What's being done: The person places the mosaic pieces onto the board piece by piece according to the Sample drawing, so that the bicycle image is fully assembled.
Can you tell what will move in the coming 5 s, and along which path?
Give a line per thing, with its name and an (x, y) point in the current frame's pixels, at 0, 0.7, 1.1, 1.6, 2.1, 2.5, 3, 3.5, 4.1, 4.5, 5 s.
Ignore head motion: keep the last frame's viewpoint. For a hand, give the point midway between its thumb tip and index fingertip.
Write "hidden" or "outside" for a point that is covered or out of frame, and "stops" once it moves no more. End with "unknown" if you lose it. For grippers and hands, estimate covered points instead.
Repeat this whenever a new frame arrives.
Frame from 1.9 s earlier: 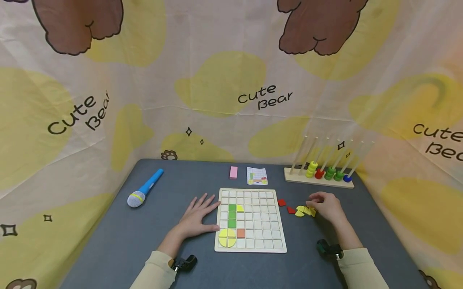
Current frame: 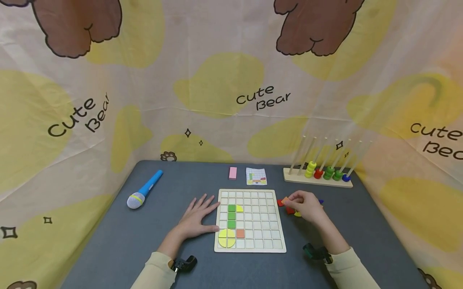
orange square tile: (285, 201) (260, 220) (251, 229) (249, 232) stops
right hand: (284, 202) (259, 220) (249, 228) (246, 232) (247, 231) (258, 224) (277, 213) (296, 210) (318, 207) stops

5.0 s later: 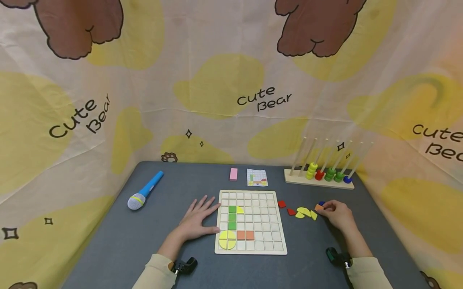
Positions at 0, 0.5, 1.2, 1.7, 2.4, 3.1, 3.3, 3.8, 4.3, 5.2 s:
orange square tile: (318, 208) (310, 203) (279, 209) (264, 220) (258, 235) stops
right hand: (319, 210) (309, 205) (279, 210) (263, 220) (257, 235) (266, 223) (272, 218) (289, 212) (290, 213) (290, 218)

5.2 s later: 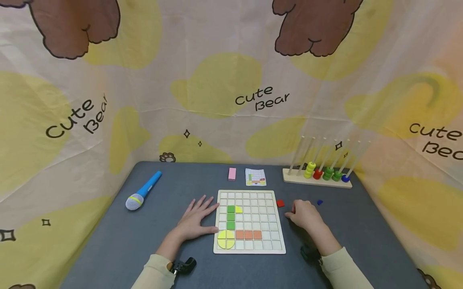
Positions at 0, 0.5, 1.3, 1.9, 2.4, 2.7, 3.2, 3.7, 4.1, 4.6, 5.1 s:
red square tile: (280, 203) (280, 203) (280, 203) (280, 203) (280, 202) (279, 202) (280, 202) (280, 204) (274, 213) (273, 224) (273, 225)
right hand: (288, 217) (296, 220) (267, 218) (262, 226) (271, 206) (277, 203) (277, 202) (277, 207) (272, 215) (270, 224) (271, 223)

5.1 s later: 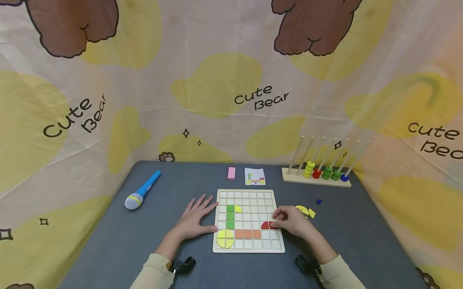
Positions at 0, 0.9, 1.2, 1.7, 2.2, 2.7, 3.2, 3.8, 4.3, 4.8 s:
yellow quarter-circle tile: (300, 208) (299, 208) (299, 208) (299, 209) (293, 207) (282, 212) (271, 224) (265, 235) stops
right hand: (271, 222) (293, 207) (297, 209) (297, 210) (290, 208) (279, 213) (269, 223) (262, 234) stops

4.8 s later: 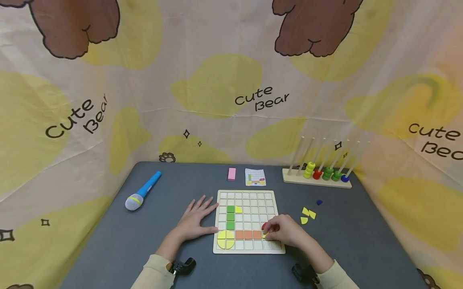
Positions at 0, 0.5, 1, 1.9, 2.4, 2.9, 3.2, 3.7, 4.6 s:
yellow quarter-circle tile: (305, 211) (305, 211) (303, 210) (299, 209) (293, 211) (281, 220) (276, 229) (274, 235) (275, 235)
right hand: (263, 237) (261, 236) (286, 212) (300, 211) (291, 214) (279, 222) (274, 231) (272, 236) (297, 211)

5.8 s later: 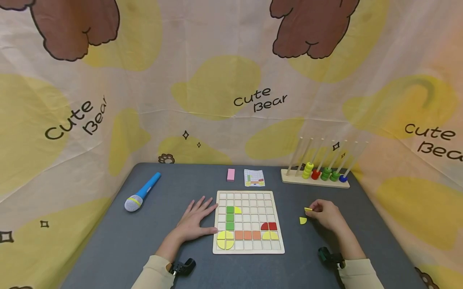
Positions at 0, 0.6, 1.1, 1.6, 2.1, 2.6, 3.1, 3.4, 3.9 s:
yellow quarter-circle tile: (308, 210) (291, 211) (280, 224) (277, 239) (275, 245) stops
right hand: (306, 213) (287, 212) (279, 223) (275, 238) (272, 243) (273, 242) (285, 224) (292, 217) (299, 221)

